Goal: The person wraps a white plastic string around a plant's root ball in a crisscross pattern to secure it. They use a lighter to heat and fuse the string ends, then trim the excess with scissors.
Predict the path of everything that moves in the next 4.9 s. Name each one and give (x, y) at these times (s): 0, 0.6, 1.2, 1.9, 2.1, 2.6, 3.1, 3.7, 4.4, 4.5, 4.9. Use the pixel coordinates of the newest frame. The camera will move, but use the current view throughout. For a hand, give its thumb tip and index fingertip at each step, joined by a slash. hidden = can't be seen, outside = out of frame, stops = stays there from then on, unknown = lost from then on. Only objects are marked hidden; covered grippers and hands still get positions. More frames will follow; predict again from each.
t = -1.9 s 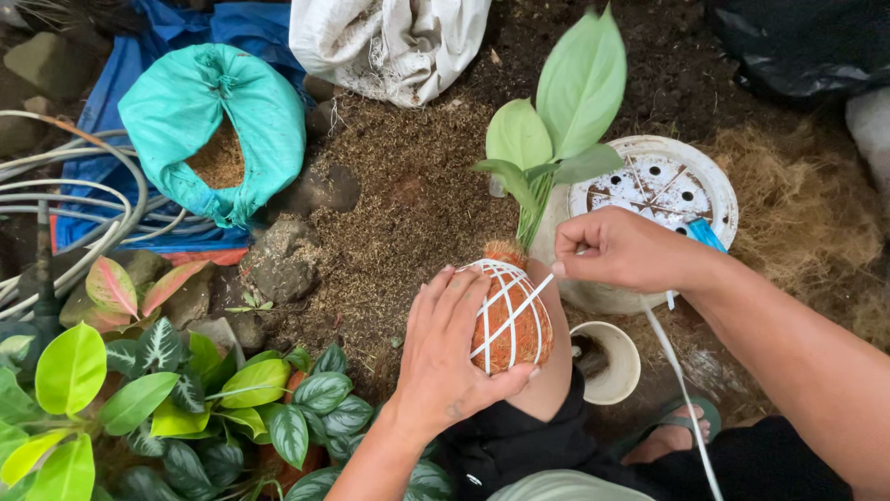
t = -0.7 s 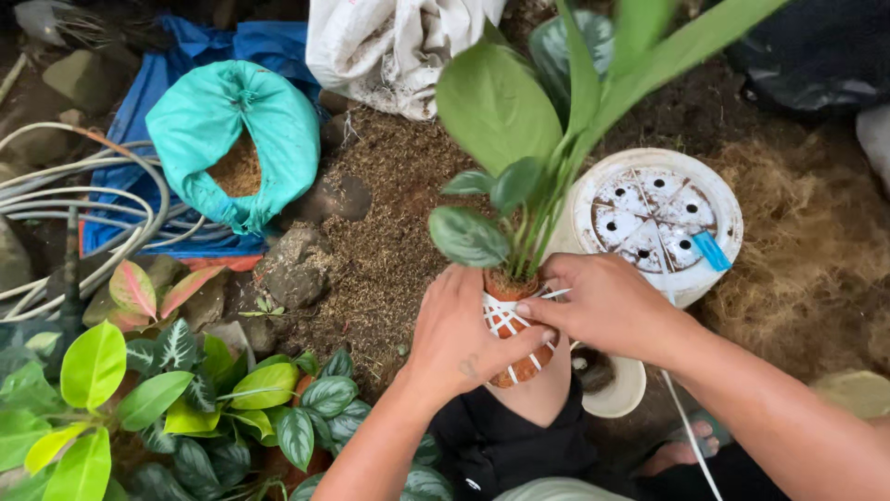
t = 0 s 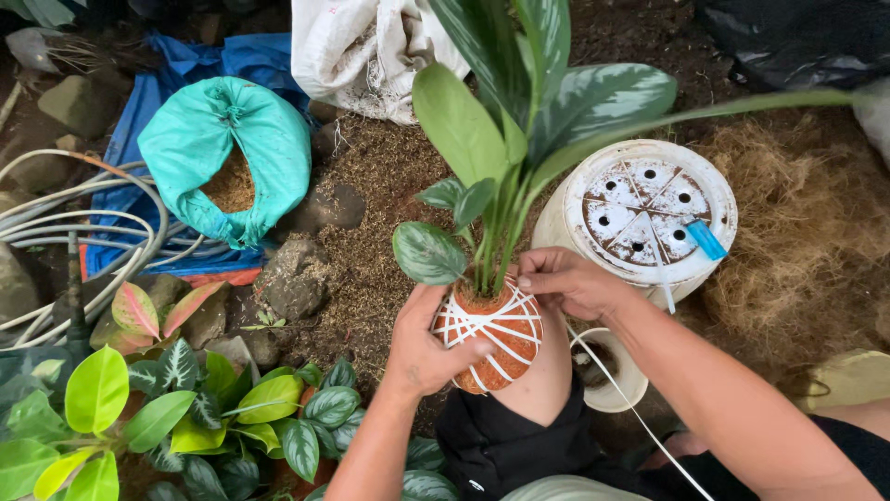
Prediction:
leafy plant with coir root ball: (489, 334) (487, 309) (489, 323) (503, 302) (500, 304) (497, 310) (477, 321) (475, 329) (487, 318) stops
white plastic string: (526, 289) (515, 299) (541, 304) (544, 316) (531, 322) (551, 334) (544, 317) (531, 312) (550, 327) (550, 319) (544, 304)
left hand: (489, 344)/(467, 275) (467, 304)/(458, 270) (463, 317)/(455, 277) (424, 313)/(423, 289) (531, 401)/(471, 342) (527, 357)/(499, 277) (498, 374)/(460, 296) (486, 382)/(442, 313) (519, 368)/(490, 303) (518, 370)/(488, 305) (509, 378)/(475, 315)
right hand: (523, 282)/(534, 287) (515, 293)/(531, 304) (551, 301)/(567, 310) (547, 315)/(561, 326) (538, 323)/(554, 334) (569, 338)/(584, 342) (557, 315)/(567, 320) (535, 314)/(521, 296) (563, 325)/(584, 332) (560, 315)/(582, 325) (556, 295)/(567, 300)

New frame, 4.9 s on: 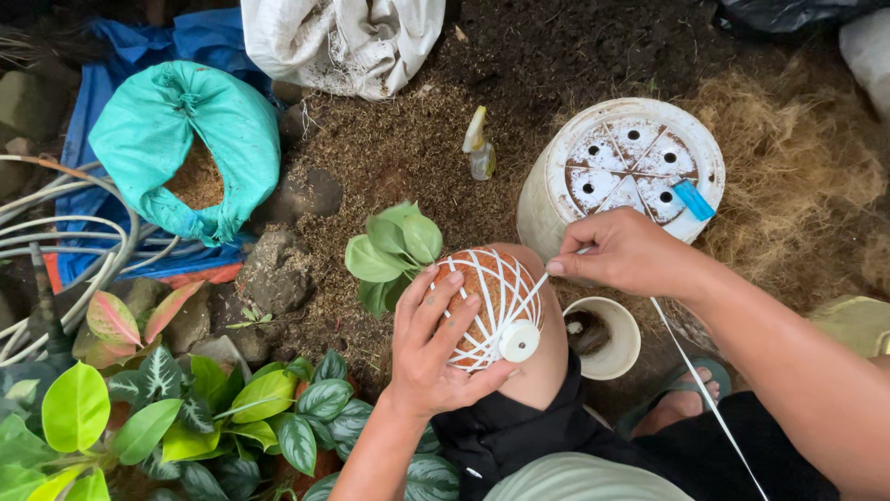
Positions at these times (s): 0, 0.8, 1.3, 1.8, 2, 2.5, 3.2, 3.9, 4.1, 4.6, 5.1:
leafy plant with coir root ball: (483, 306) (481, 307) (491, 317) (468, 328) (473, 311) (477, 301) (464, 333) (481, 316) (473, 314) (472, 318) (482, 295)
white plastic string: (544, 278) (527, 298) (541, 272) (502, 290) (494, 294) (475, 324) (507, 295) (492, 284) (504, 291) (515, 300) (506, 301)
left hand: (512, 361)/(473, 299) (467, 349)/(444, 261) (501, 353)/(491, 281) (367, 307)/(421, 276) (376, 284)/(432, 254) (527, 356)/(438, 268) (471, 379)/(419, 290) (474, 295)/(447, 262) (458, 296)/(444, 253) (436, 308)/(434, 270) (411, 313)/(382, 280)
right hand: (556, 269)/(567, 272) (524, 297)/(537, 279) (555, 264)/(575, 260) (501, 287)/(523, 292) (506, 286)/(530, 291) (484, 318)/(512, 318) (509, 290)/(529, 293) (487, 286)/(518, 303) (508, 286)/(532, 299) (514, 296)/(539, 309) (518, 300)/(540, 318)

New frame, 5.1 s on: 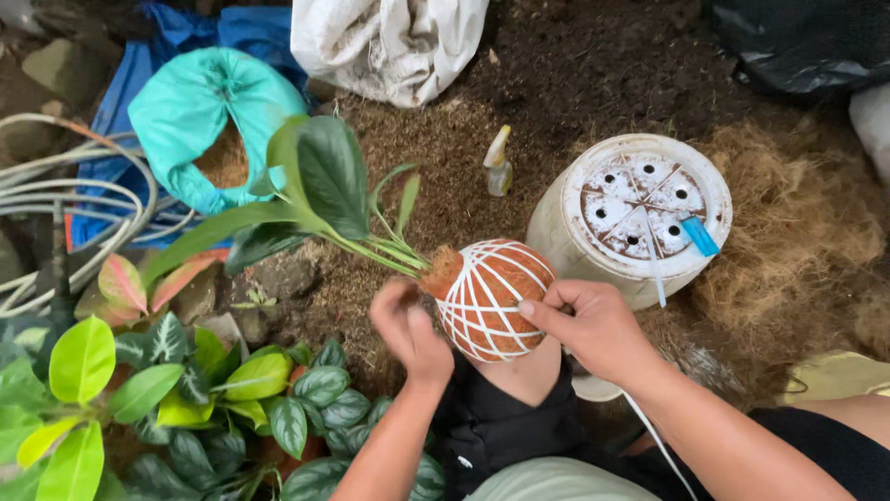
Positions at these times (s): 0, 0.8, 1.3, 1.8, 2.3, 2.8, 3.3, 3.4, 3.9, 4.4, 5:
white plastic string: (517, 309) (527, 325) (511, 336) (551, 336) (558, 324) (536, 300) (552, 307) (554, 300) (579, 293) (542, 293) (493, 322)
left hand: (427, 308)/(403, 275) (504, 358)/(467, 281) (491, 366)/(441, 295) (559, 373)/(523, 290) (526, 383)/(499, 310) (504, 384)/(472, 308) (527, 366)/(495, 273) (536, 355)/(507, 271) (521, 348)/(501, 274) (470, 359)/(455, 278) (530, 347)/(456, 274)
right hand: (529, 308)/(548, 328) (531, 323)/(541, 330) (518, 333)/(522, 271) (527, 347)/(547, 274) (568, 319)/(594, 328) (541, 292)/(531, 268) (558, 299)/(554, 282) (561, 297)/(566, 285) (597, 285)/(622, 296) (546, 284)/(566, 292) (493, 315)/(528, 323)

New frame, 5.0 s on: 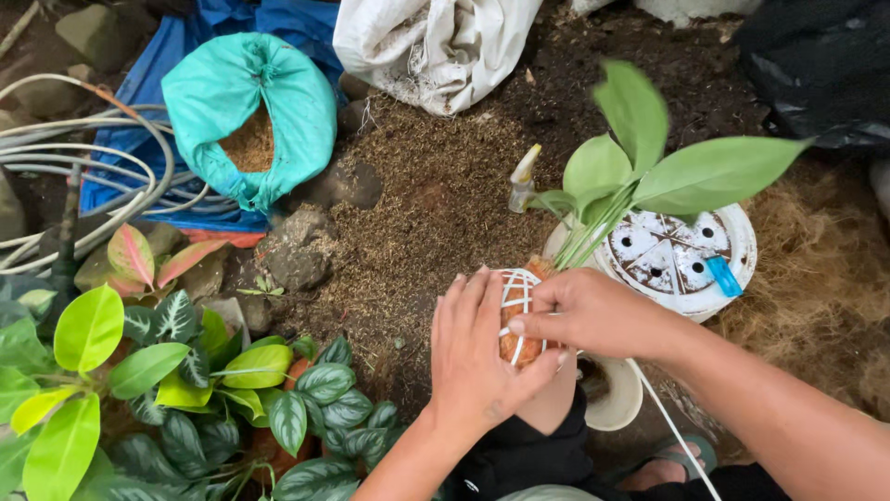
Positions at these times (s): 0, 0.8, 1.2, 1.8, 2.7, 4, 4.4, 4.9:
leafy plant with coir root ball: (515, 313) (491, 342) (508, 334) (508, 339) (524, 315) (518, 319) (527, 308) (520, 310)
white plastic string: (520, 334) (543, 323) (546, 322) (555, 317) (555, 323) (547, 355) (559, 347) (584, 349)
left hand: (557, 365)/(492, 282) (496, 377)/(455, 296) (465, 352)/(463, 274) (491, 321)/(495, 283) (463, 290)/(449, 260) (521, 371)/(477, 292) (561, 363)/(531, 290) (522, 353)/(503, 290)
right hand: (522, 327)/(555, 340) (549, 321)/(554, 319) (554, 318)/(562, 314) (572, 316)/(599, 331) (561, 322)/(577, 345) (559, 352)/(575, 307) (566, 350)/(590, 332) (603, 354)/(632, 369)

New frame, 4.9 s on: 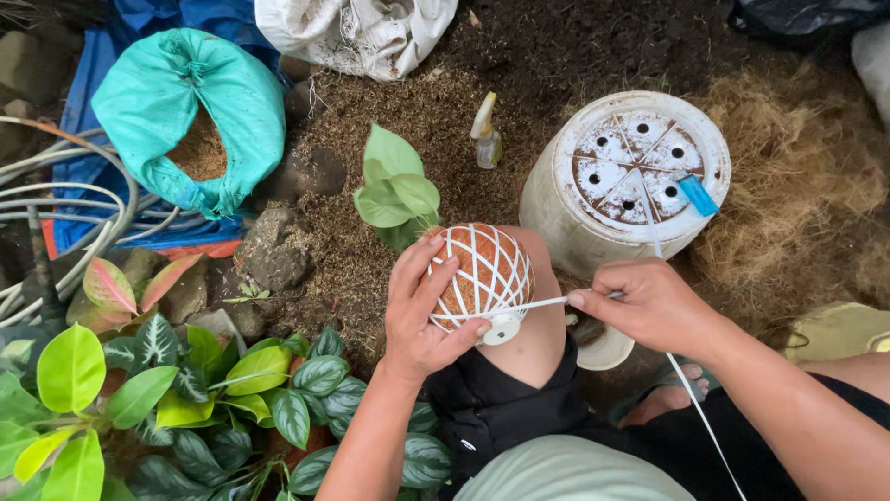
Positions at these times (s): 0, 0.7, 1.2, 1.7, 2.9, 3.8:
leafy plant with coir root ball: (477, 278) (465, 284) (486, 288) (493, 296) (483, 312) (476, 315)
white plastic string: (556, 301) (522, 276) (540, 274) (540, 257) (498, 299) (526, 301)
left hand: (486, 321)/(454, 261) (416, 322)/(408, 254) (491, 308)/(469, 244) (492, 319)/(474, 258) (457, 320)/(444, 258) (503, 357)/(437, 276)
right hand: (575, 302)/(606, 310) (525, 272)/(523, 259) (511, 290)/(515, 260) (548, 247)/(562, 248) (507, 295)/(523, 304) (536, 299)/(556, 307)

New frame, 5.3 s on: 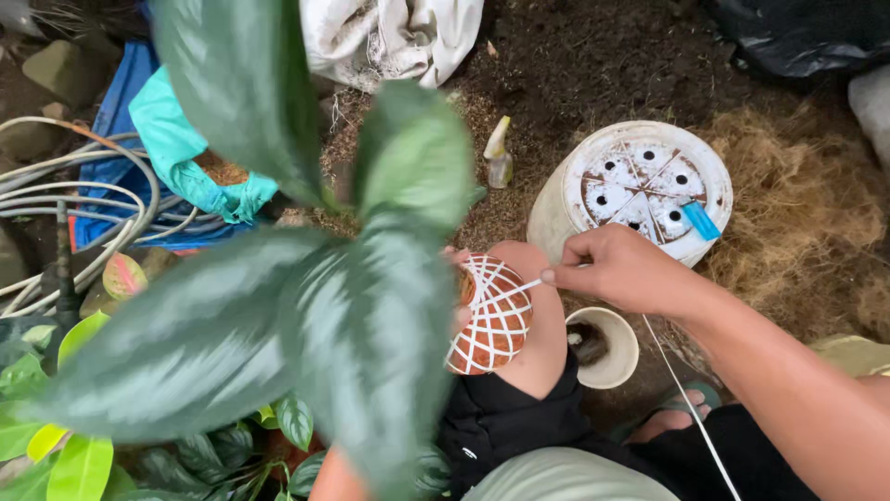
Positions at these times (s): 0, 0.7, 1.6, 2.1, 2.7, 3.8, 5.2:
leafy plant with coir root ball: (484, 313) (475, 319) (485, 299) (480, 300) (478, 307) (486, 288) (518, 309)
white plastic string: (535, 283) (519, 293) (534, 280) (530, 308) (534, 302) (555, 322) (551, 315)
left hand: (472, 312)/(461, 260) (428, 316)/(433, 280) (414, 290)/(461, 237) (453, 285)/(448, 256) (439, 300)/(442, 262) (486, 321)/(470, 261) (517, 344)/(505, 281)
right hand: (547, 278)/(578, 288) (524, 289)/(537, 297) (546, 274)/(558, 289) (550, 313)/(563, 326) (542, 297)/(563, 312) (565, 324)/(586, 344) (555, 313)/(557, 283)

